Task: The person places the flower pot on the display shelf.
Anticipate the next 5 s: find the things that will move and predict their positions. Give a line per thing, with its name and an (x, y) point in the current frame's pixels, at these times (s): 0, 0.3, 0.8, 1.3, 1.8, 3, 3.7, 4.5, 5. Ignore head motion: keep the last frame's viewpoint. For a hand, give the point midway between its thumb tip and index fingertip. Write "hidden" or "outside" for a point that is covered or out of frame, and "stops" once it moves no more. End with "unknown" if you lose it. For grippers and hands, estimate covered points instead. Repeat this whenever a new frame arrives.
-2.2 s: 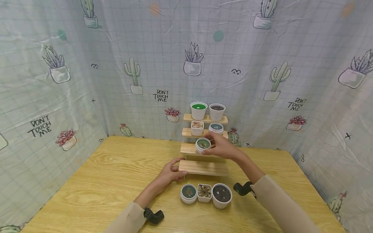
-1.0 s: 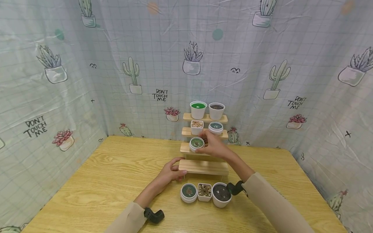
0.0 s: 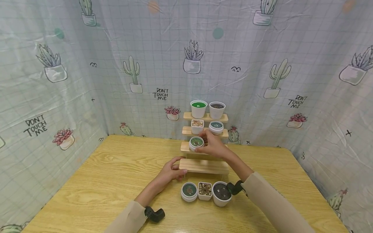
right hand: (196, 144) (196, 144) (196, 144) (195, 143) (201, 144) (221, 172) (221, 184) (218, 191) (218, 193)

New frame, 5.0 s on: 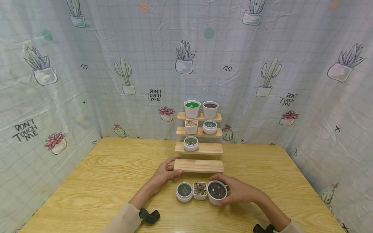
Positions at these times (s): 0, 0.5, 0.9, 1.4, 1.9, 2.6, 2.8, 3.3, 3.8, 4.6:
large round white pot with black filling: (217, 193) (217, 192) (217, 193) (218, 190) (220, 186) (219, 172) (218, 167) (216, 154) (215, 144) (212, 141)
right hand: (212, 192) (213, 194) (213, 194) (213, 191) (214, 187) (214, 171) (213, 166) (213, 153) (211, 144) (211, 140)

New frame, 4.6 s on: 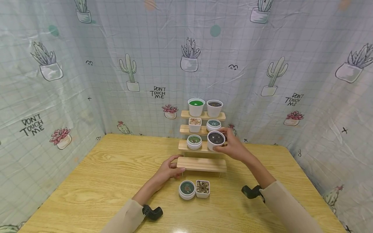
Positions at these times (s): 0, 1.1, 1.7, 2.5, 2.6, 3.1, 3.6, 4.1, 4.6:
right hand: (215, 139) (215, 141) (216, 141) (225, 146) (226, 147) (224, 162) (210, 173) (201, 181) (201, 184)

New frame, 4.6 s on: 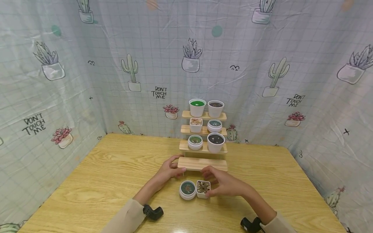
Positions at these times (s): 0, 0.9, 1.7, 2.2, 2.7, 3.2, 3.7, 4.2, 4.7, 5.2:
square white pot with brown pebbles: (203, 189) (204, 189) (204, 189) (205, 187) (205, 184) (204, 180) (200, 173) (197, 166) (196, 161) (195, 161)
right hand: (202, 184) (199, 187) (199, 188) (200, 187) (201, 184) (199, 180) (196, 173) (194, 165) (193, 161) (193, 160)

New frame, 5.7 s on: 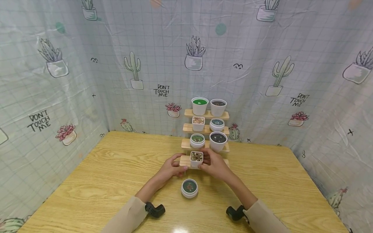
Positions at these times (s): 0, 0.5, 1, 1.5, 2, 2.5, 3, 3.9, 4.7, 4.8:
right hand: (198, 159) (198, 159) (198, 159) (203, 164) (201, 179) (191, 184) (185, 185) (185, 191) (189, 191) (190, 190)

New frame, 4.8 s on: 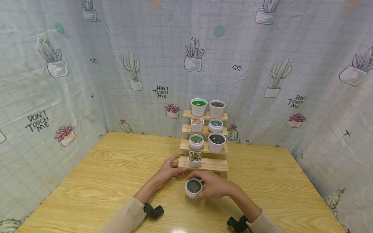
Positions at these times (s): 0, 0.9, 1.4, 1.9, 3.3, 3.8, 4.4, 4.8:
small round white pot with dark teal filling: (194, 188) (212, 168) (217, 163) stops
right hand: (189, 190) (208, 170) (212, 164) (216, 162) stops

